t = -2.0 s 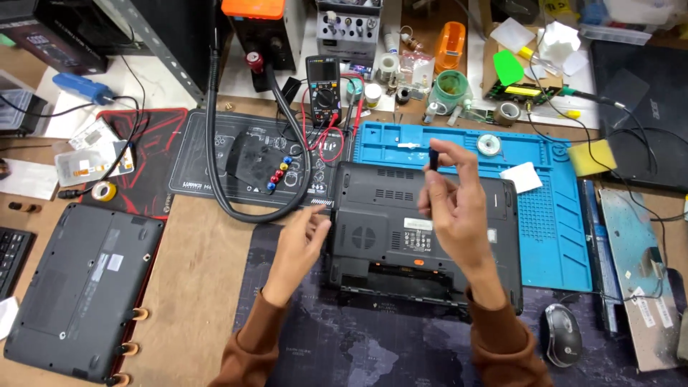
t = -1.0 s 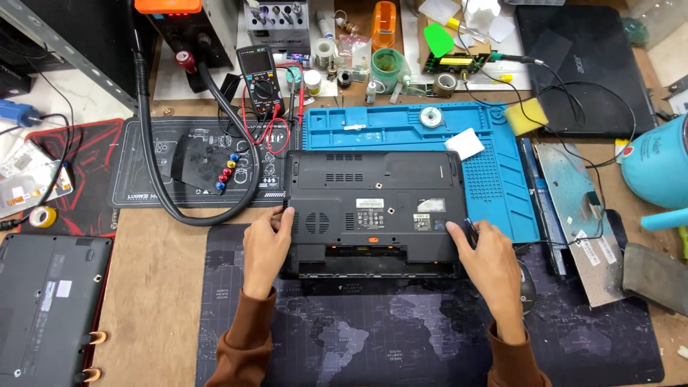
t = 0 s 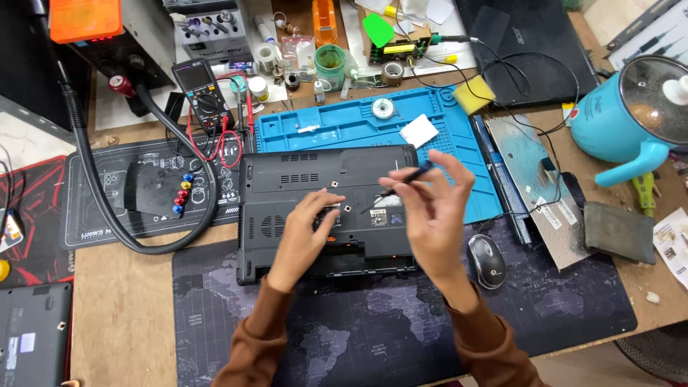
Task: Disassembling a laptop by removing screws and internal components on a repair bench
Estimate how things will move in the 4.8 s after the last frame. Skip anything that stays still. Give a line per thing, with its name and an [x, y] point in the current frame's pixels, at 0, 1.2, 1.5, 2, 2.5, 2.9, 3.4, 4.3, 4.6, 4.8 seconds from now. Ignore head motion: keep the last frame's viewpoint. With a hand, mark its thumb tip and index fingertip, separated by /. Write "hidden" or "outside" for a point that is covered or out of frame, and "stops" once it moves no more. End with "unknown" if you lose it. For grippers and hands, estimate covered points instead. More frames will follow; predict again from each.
dark precision screwdriver: [409, 178] [353, 188] [349, 176] [346, 183] [352, 182] [348, 180] [346, 184] [367, 151] [357, 149] [357, 146]
left hand: [338, 213]/[347, 199] [350, 213]/[348, 211] [349, 213]/[347, 211] [351, 213]/[347, 211] [350, 213]/[348, 211] [350, 212]/[348, 210] [349, 214]/[347, 211] [298, 184]/[298, 175] [268, 136]/[267, 133] [271, 129]/[275, 128]
right hand: [400, 185]/[431, 154] [351, 189]/[363, 183] [341, 185]/[347, 169] [346, 187]/[347, 177] [348, 185]/[358, 173] [351, 181]/[351, 166] [348, 187]/[345, 168] [383, 150]/[411, 130] [372, 147]/[398, 129] [371, 145]/[396, 128]

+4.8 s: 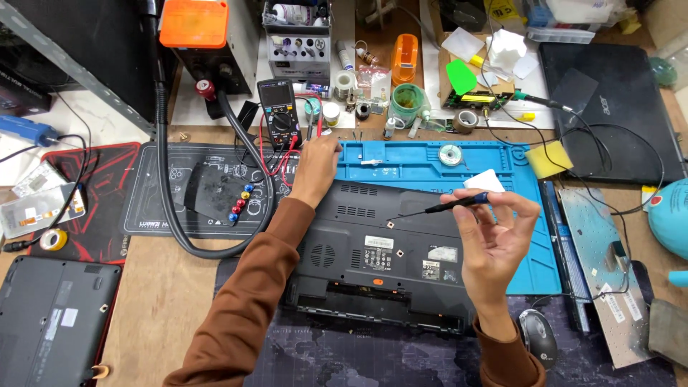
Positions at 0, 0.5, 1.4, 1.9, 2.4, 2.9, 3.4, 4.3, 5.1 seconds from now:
dark precision screwdriver: [443, 206] [458, 203] [562, 229] [494, 271] [496, 265] [485, 259] [497, 263] [509, 246] [540, 245]
silver optical drive: hidden hidden hidden hidden hidden [485, 274] [486, 281] [490, 270] [512, 270]
left hand: [336, 152]/[339, 152] [357, 159]/[359, 160] [468, 234]/[472, 235] [432, 225]/[434, 212] [411, 204]/[394, 188] [416, 203]/[393, 190] [422, 201]/[391, 190] [397, 196]/[375, 191] [494, 317]/[514, 245]
right hand: [458, 208]/[492, 200] [472, 204]/[507, 195] [564, 227]/[598, 209] [474, 269]/[487, 253] [482, 272]/[491, 257] [481, 279]/[485, 250] [487, 278]/[485, 252] [497, 261]/[493, 229] [530, 249]/[528, 234]

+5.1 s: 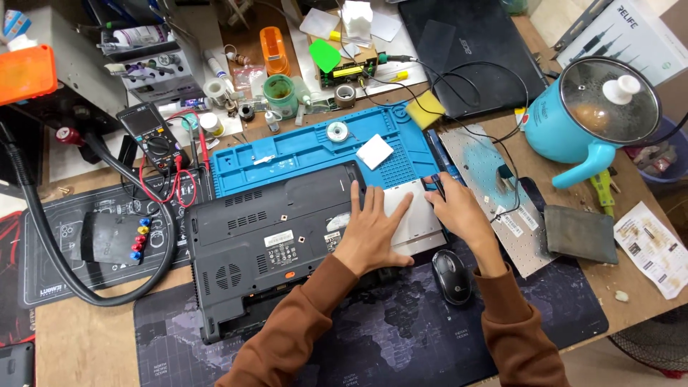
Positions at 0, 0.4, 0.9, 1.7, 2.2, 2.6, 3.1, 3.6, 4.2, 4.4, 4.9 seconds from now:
dark precision screwdriver: [439, 187] [479, 174] [399, 194] [149, 270] [132, 283] [129, 290] [115, 300] [147, 270] [342, 152] [360, 160] [365, 163]
silver optical drive: [413, 218] [437, 202] [347, 200] [81, 306] [24, 337] [58, 288] [68, 280] [60, 288] stops
black hot-air station hose: [86, 296] [86, 296] [86, 296] [86, 296] [95, 299] [95, 301] [79, 308] [48, 305] [73, 302] stops
left hand: [412, 266]/[409, 195] [437, 249]/[434, 176] [362, 249]/[342, 177] [130, 326]/[54, 300] [80, 324]/outside [112, 292]/[33, 284] [110, 301]/[46, 278] [130, 280]/[89, 254] [301, 231]/[299, 209] [334, 219]/[334, 199] [355, 197]/[356, 191]
right hand: [430, 194]/[428, 181] [456, 176]/[456, 167] [375, 204]/[374, 189] [139, 293]/[141, 261] [133, 304]/[124, 286] [127, 308]/[123, 286] [114, 314]/[119, 294] [147, 279]/[147, 264] [335, 153]/[331, 134] [367, 149]/[394, 123] [365, 158]/[376, 141]

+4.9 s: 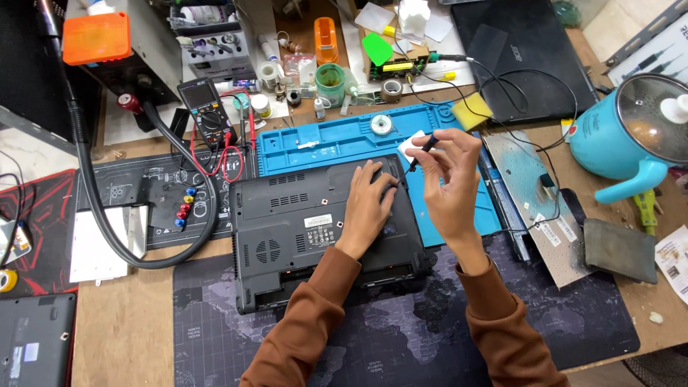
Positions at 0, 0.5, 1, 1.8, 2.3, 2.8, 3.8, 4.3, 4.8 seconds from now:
dark precision screwdriver: [421, 153] [417, 152] [415, 150] [411, 155] [412, 155] [412, 152] stops
left hand: [393, 190]/[395, 184] [393, 190]/[394, 187] [393, 191]/[394, 186] [416, 164]/[424, 139] [423, 162]/[414, 153] [414, 161]/[416, 158] [411, 160]/[399, 163] [414, 168]/[404, 162] [413, 184]/[399, 163]
right hand: [421, 148]/[436, 132] [404, 150]/[434, 136] [418, 136]/[426, 130] [410, 139]/[423, 135] [413, 138]/[424, 134] [417, 135]/[422, 128] [396, 149]/[410, 132] [404, 147]/[416, 137] [410, 141]/[413, 124]

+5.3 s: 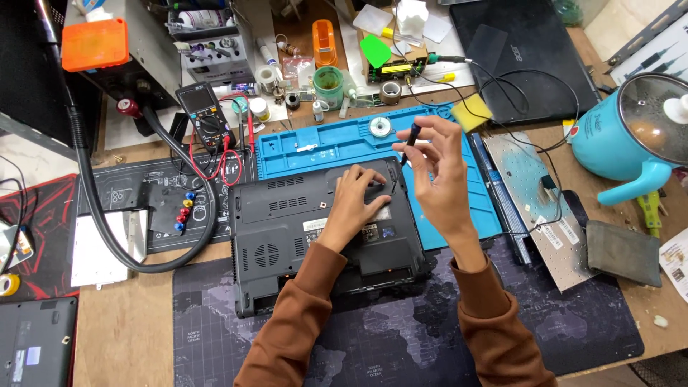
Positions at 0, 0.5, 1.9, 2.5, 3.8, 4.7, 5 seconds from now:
dark precision screwdriver: [409, 146] [412, 146] [345, 160] [328, 162] [416, 196] stops
black computer mouse: hidden hidden [456, 291] [456, 291] [483, 284] stops
left hand: [390, 202]/[382, 185] [388, 193]/[384, 189] [336, 194]/[333, 192] [272, 150]/[270, 145] [390, 206]/[386, 212] stops
right hand: [410, 145]/[419, 119] [416, 145]/[433, 116] [353, 150]/[379, 119] [333, 154]/[344, 121] [469, 292]/[472, 275] stops

